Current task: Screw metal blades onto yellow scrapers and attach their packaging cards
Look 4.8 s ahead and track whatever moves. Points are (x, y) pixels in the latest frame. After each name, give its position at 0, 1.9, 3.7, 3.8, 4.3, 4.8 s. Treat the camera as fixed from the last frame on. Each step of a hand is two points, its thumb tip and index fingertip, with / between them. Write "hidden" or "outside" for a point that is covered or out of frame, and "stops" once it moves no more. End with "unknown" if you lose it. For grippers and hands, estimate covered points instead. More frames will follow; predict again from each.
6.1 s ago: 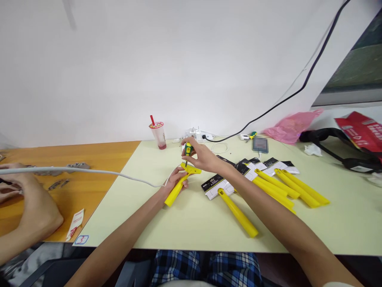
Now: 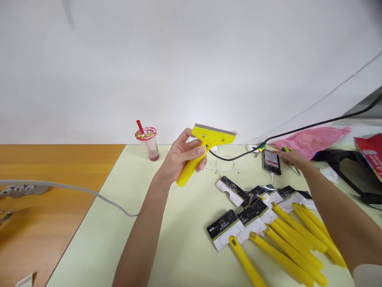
yellow scraper with metal blade: (200, 153) (184, 206) (181, 208) (182, 208) (182, 209) (181, 211)
green and yellow screwdriver: (289, 155) hidden hidden (207, 157) (213, 187) (205, 188)
left hand: (207, 151)/(198, 138) (187, 198)/(184, 191) (186, 200)/(182, 193) stops

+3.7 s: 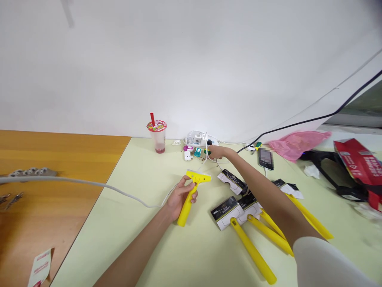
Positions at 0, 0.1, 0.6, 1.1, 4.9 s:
yellow scraper with metal blade: (191, 192) (191, 192) (192, 193) (191, 195) (201, 195)
green and yellow screwdriver: hidden (209, 152) (219, 175) (212, 176) (283, 151)
left hand: (197, 185)/(190, 180) (196, 185)/(190, 180) (197, 186)/(192, 180) (198, 186)/(193, 180) (207, 185)/(201, 181)

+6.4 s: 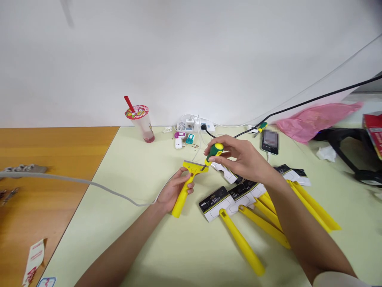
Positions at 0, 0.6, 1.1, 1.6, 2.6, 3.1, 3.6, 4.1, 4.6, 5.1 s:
green and yellow screwdriver: (212, 155) (212, 158) (210, 160) (207, 163) (210, 163) (212, 161) (206, 163) (206, 160) (204, 160) (202, 159)
right hand: (212, 158)/(208, 149) (209, 167)/(207, 155) (204, 166)/(198, 156) (204, 170)/(194, 158) (207, 168)/(198, 161) (206, 166)/(201, 155) (208, 167)/(197, 157) (202, 164)/(199, 159) (202, 166)/(197, 158) (203, 164)/(196, 159)

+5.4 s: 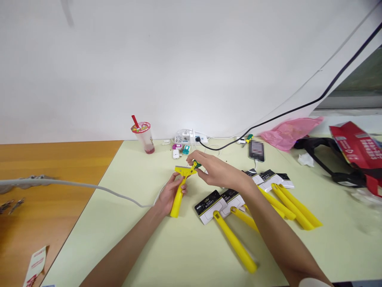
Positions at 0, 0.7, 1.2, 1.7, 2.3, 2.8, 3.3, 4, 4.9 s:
yellow scraper with metal blade: (180, 187) (181, 188) (180, 187) (180, 187) (180, 187) (180, 186) (182, 181) (173, 133) (180, 133)
green and yellow screwdriver: (195, 165) (198, 166) (200, 166) (200, 168) (203, 168) (204, 166) (206, 167) (234, 131) (270, 121)
left hand: (185, 177)/(180, 173) (185, 178)/(180, 175) (185, 178)/(180, 175) (185, 177)/(180, 174) (184, 177)/(179, 173) (185, 177)/(181, 173) (187, 172)/(181, 167) (181, 125)/(174, 120) (180, 143)/(185, 123)
right hand: (201, 169)/(189, 166) (189, 171)/(196, 166) (188, 171)/(197, 166) (189, 173)/(197, 168) (198, 172)/(203, 168) (197, 168)/(204, 167) (205, 170)/(206, 169) (242, 139)/(238, 131) (274, 118)/(257, 114)

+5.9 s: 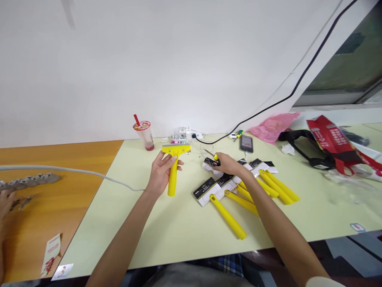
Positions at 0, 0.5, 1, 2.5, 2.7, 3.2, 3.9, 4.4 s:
yellow scraper with metal blade: (174, 164) (168, 125) (151, 117) (187, 138) (186, 141) (185, 142) (171, 163) (192, 159)
green and yellow screwdriver: (215, 158) (210, 158) (195, 152) (203, 147) (205, 152) (201, 153) (187, 150) (195, 140)
black and white packaging card: (211, 167) (203, 169) (181, 157) (185, 142) (182, 140) (184, 135) (155, 147) (178, 137)
small metal screw: (183, 150) (176, 107) (150, 100) hidden hidden hidden hidden hidden
left hand: (178, 156)/(173, 150) (171, 118)/(163, 114) (152, 111)/(146, 108) (188, 129)/(183, 128) (187, 134)/(187, 133) (184, 137)/(184, 135) (151, 133)/(158, 136) (167, 124)/(178, 134)
right hand: (213, 168)/(215, 162) (206, 167)/(208, 164) (191, 156)/(190, 156) (203, 145)/(196, 147) (205, 145)/(198, 151) (191, 143)/(198, 149) (171, 167)/(181, 161) (182, 141)/(180, 147)

